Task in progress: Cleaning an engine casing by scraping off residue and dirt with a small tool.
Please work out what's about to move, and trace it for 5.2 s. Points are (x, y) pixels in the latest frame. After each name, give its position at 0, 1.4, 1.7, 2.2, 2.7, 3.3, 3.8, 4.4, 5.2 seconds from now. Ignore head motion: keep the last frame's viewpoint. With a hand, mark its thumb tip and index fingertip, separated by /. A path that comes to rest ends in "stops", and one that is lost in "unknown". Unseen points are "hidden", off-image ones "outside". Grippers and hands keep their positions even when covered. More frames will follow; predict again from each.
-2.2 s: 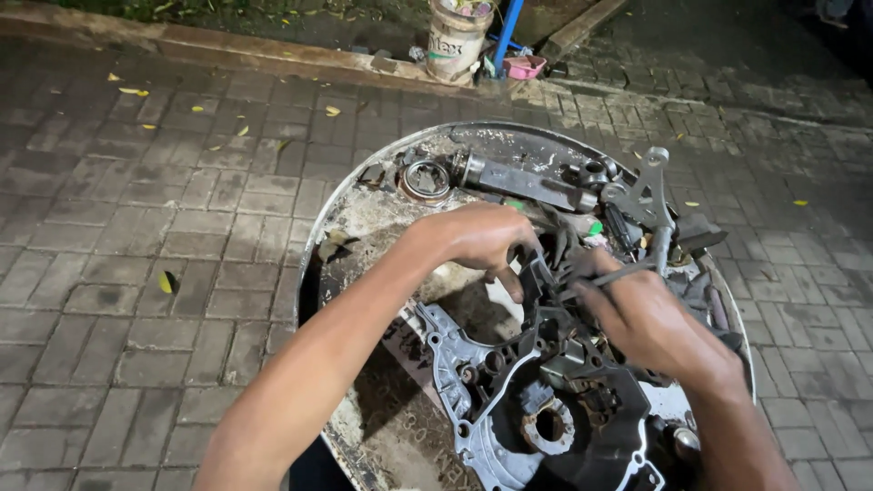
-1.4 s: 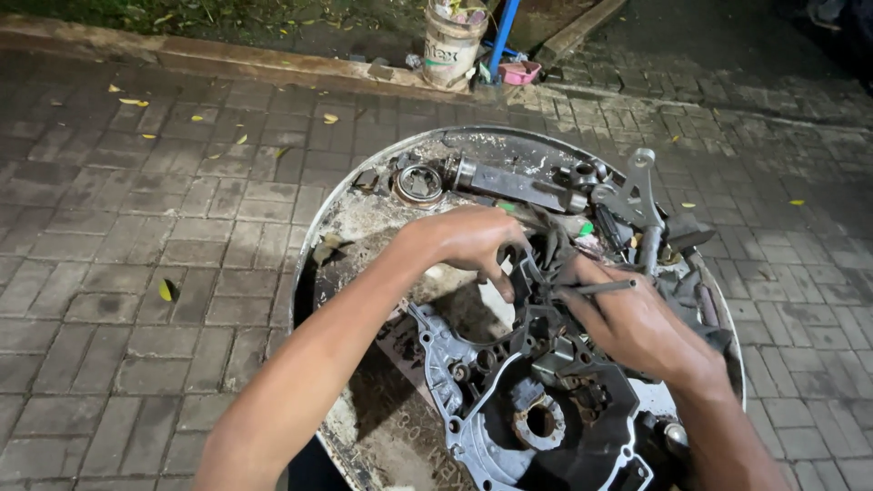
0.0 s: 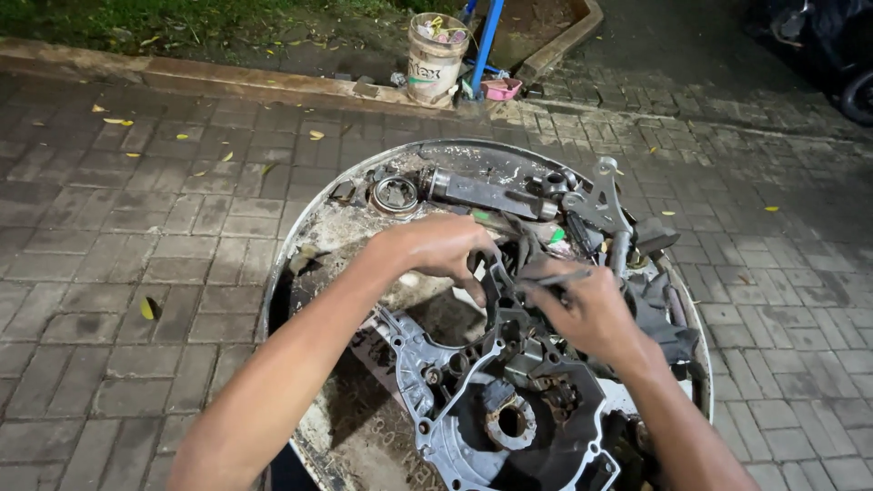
aluminium engine casing: (499, 393) (464, 386) (440, 368) stops
thin metal scraper: (554, 280) (568, 322) (566, 285) (595, 268) (553, 314) (556, 344) stops
left hand: (472, 310)/(469, 279) (475, 356)/(454, 298) (461, 328)/(452, 270) (488, 322)/(470, 282) (481, 337)/(471, 292) (468, 335)/(468, 290) (476, 338)/(486, 270) stops
right hand: (525, 292)/(517, 285) (561, 317)/(524, 304) (554, 293)/(531, 273) (575, 286)/(573, 273) (546, 326)/(533, 297) (560, 289)/(561, 250) (604, 422)/(599, 391) outside/(578, 471) (602, 489)/(587, 469)

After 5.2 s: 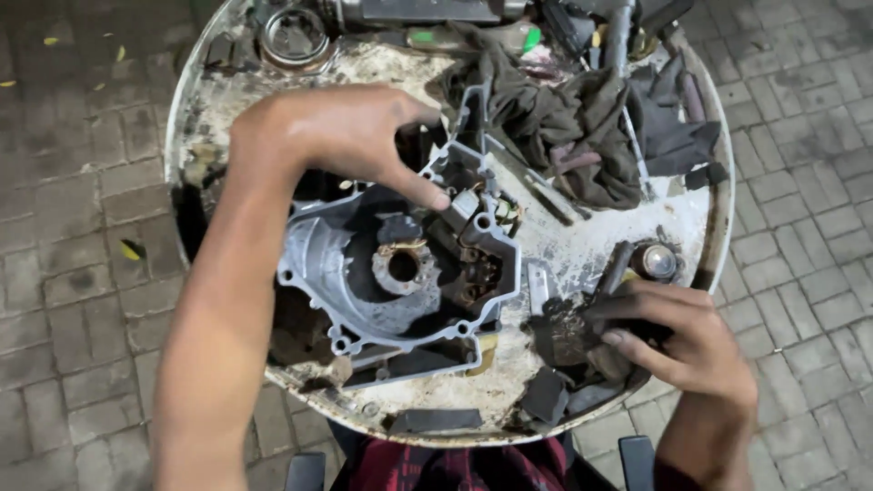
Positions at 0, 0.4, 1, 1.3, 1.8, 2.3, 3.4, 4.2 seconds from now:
small dark sanding block: (630, 331) (751, 287) (693, 295) (651, 302) (552, 59) (571, 140) (521, 91) (515, 102)
left hand: (442, 207)/(443, 110) (436, 209)/(430, 121) (455, 186)/(436, 127) (462, 137)/(439, 108) (467, 137)/(433, 127) (461, 133)/(436, 105) (461, 215)/(411, 179) (453, 218)/(433, 174)
right hand: (610, 335)/(592, 317) (758, 300)/(773, 284) (696, 298)/(682, 290) (642, 306)/(637, 297) (533, 87)/(527, 64) (551, 174)/(540, 124) (496, 121)/(481, 85) (511, 129)/(489, 120)

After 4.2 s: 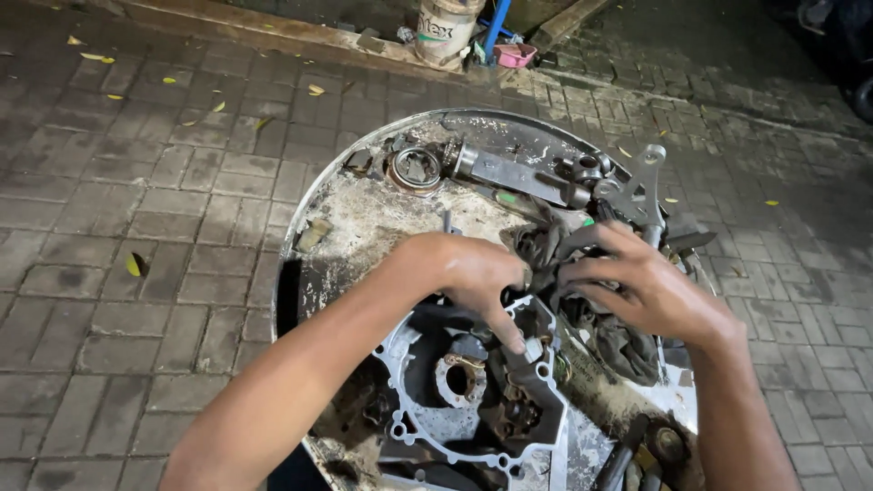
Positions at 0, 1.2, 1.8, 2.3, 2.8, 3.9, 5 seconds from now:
aluminium engine casing: (464, 371) (517, 401) (513, 391) (515, 364) (551, 395) (546, 390) (542, 384)
small dark sanding block: (584, 277) (576, 279) (555, 277) (555, 259) (553, 282) (522, 273) (515, 272)
left hand: (519, 353)/(498, 307) (503, 315)/(457, 296) (487, 296)/(500, 260) (464, 287)/(461, 250) (473, 310)/(472, 273) (458, 273)/(470, 260) (458, 276)/(469, 261)
right hand: (576, 296)/(559, 283) (543, 288)/(548, 270) (536, 288)/(541, 275) (535, 268)/(532, 252) (529, 294)/(522, 269) (497, 291)/(492, 274) (504, 288)/(486, 274)

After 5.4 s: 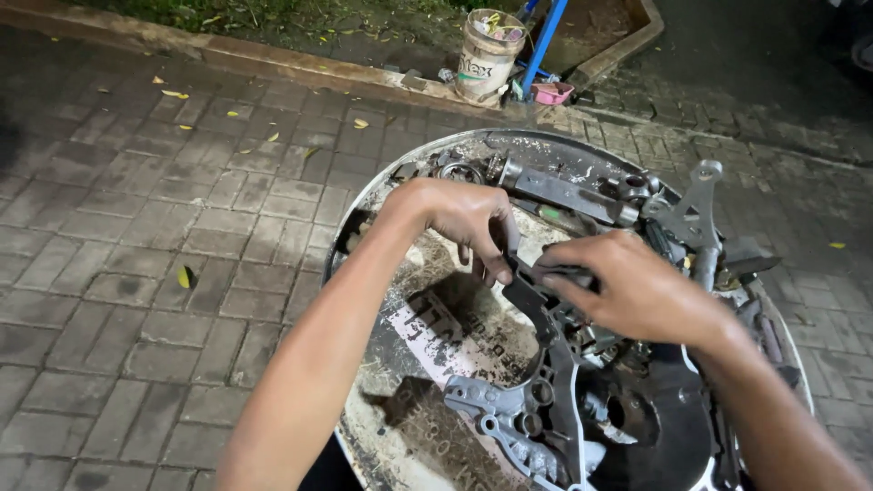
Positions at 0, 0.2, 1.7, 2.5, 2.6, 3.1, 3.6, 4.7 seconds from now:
right hand: (547, 287)/(537, 267) (533, 284)/(534, 266) (540, 296)/(529, 262) (548, 292)/(541, 245) (553, 292)/(548, 241) (544, 288)/(540, 237) (560, 291)/(559, 238) (543, 279)/(543, 251)

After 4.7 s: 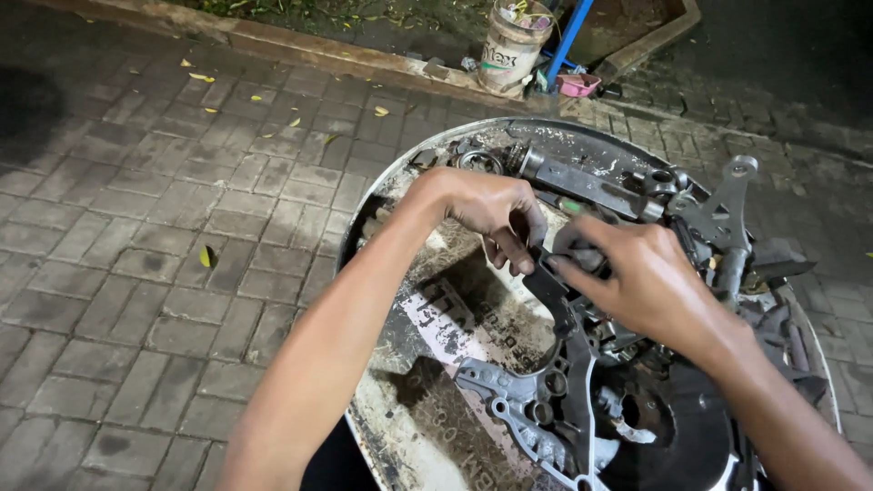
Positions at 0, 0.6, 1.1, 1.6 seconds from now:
right hand: (560, 268)/(562, 241) (576, 278)/(569, 230) (561, 269)/(552, 243) (566, 278)/(559, 231)

